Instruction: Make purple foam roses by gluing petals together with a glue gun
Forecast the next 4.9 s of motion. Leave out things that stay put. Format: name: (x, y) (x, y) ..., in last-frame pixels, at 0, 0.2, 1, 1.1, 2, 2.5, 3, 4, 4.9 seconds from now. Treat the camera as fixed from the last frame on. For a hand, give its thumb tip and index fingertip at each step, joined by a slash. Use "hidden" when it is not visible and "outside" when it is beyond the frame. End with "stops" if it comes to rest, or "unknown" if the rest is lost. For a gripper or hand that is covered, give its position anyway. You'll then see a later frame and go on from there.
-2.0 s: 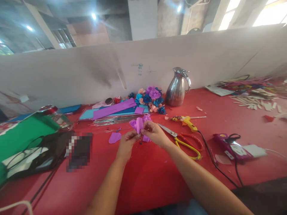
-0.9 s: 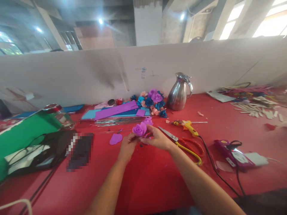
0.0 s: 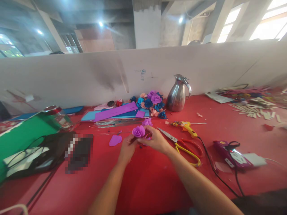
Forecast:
left hand: (143, 138)/(143, 137) (141, 137)/(142, 139) (142, 139)/(142, 144) (143, 139)/(142, 144) (136, 136)/(138, 136) (138, 138)/(141, 134) (137, 134)/(138, 135) (138, 135)/(139, 137) (139, 138)/(142, 139)
right hand: (138, 141)/(139, 133) (141, 137)/(141, 133) (143, 132)/(144, 130) (145, 129)/(146, 127) (145, 131)/(148, 127) (140, 138)/(142, 126) (144, 130)/(147, 129) (143, 129)/(144, 136) (139, 140)/(138, 136)

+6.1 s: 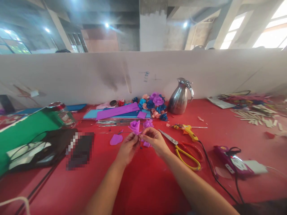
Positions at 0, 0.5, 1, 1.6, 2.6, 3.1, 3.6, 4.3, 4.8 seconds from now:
purple foam rose: (135, 127) (135, 125) (135, 125) (135, 125) (144, 127) (135, 123) (133, 125) stops
yellow hot glue gun: (187, 129) (187, 129) (187, 129) (187, 129) (187, 129) (186, 127) (189, 123) (150, 127) (149, 128)
left hand: (140, 136)/(138, 136) (139, 134)/(138, 136) (138, 133)/(136, 134) (137, 134)/(135, 135) (144, 136)/(143, 135) (136, 132)/(135, 131) (133, 134)/(132, 134) stops
right hand: (141, 136)/(143, 135) (142, 134)/(144, 137) (143, 131)/(145, 137) (144, 132)/(144, 133) (142, 135)/(142, 137) (187, 127)/(193, 127) (184, 129)/(184, 128) (150, 135)/(151, 128) (150, 135)/(151, 130)

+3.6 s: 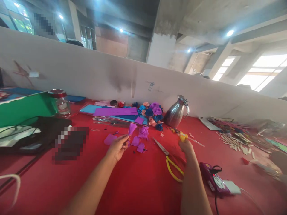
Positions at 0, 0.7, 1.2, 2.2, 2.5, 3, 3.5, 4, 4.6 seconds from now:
purple foam rose: (132, 128) (132, 128) (133, 129) (134, 129) (134, 129) (133, 129) (131, 126) (138, 128) (143, 130)
yellow hot glue gun: (183, 137) (149, 133) (148, 134) (147, 135) (148, 135) (149, 134) (167, 138) (182, 143) (182, 143)
left hand: (130, 137)/(129, 136) (131, 137)/(128, 138) (132, 137)/(129, 138) (132, 137)/(130, 139) (132, 137)/(130, 139) (132, 136)/(130, 138) (131, 135)/(129, 135) (136, 137)/(135, 136) (140, 139)/(140, 138)
right hand: (177, 141)/(177, 141) (146, 141)/(148, 134) (146, 141)/(148, 136) (146, 141)/(147, 138) (146, 141)/(148, 137) (147, 140)/(149, 134) unknown

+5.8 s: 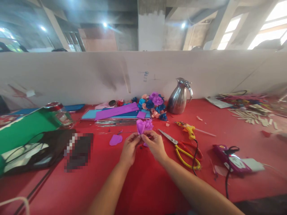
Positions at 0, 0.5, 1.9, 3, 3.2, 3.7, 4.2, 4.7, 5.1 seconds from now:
purple foam rose: (141, 127) (140, 127) (138, 128) (140, 131) (138, 130) (137, 127) (139, 128) (140, 128) (146, 131)
right hand: (142, 136)/(141, 135) (143, 135)/(142, 134) (142, 137)/(141, 136) (142, 139)/(140, 137) (142, 140)/(138, 136) (143, 135)/(142, 135) (142, 136)/(142, 136) (145, 134)/(144, 134) (152, 127)/(151, 130)

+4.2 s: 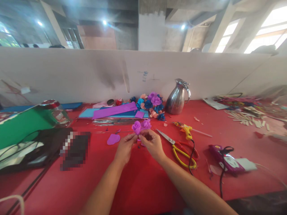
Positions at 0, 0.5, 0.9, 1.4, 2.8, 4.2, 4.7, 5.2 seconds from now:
purple foam rose: (137, 127) (139, 128) (144, 131) (144, 131) (143, 131) (140, 129) (137, 127) (138, 128)
left hand: (140, 136)/(139, 139) (139, 135)/(140, 138) (140, 138)/(142, 137) (141, 138)/(143, 136) (141, 138)/(143, 136) (140, 136)/(141, 136) stops
right hand: (140, 136)/(140, 135) (143, 133)/(142, 133) (150, 126)/(149, 129) (150, 127)/(149, 131) (150, 128)/(150, 131) (151, 128)/(151, 128) (141, 136)/(140, 135) (141, 137)/(140, 137)

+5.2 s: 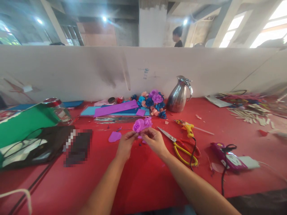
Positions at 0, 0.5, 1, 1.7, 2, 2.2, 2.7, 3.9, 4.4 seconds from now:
left hand: (140, 134)/(140, 135) (139, 134)/(141, 132) (139, 134)/(141, 132) (136, 132)/(137, 130) stops
right hand: (142, 134)/(141, 135) (145, 134)/(144, 134) (148, 131)/(147, 133) (147, 131)/(147, 136) (147, 133)/(148, 137) stops

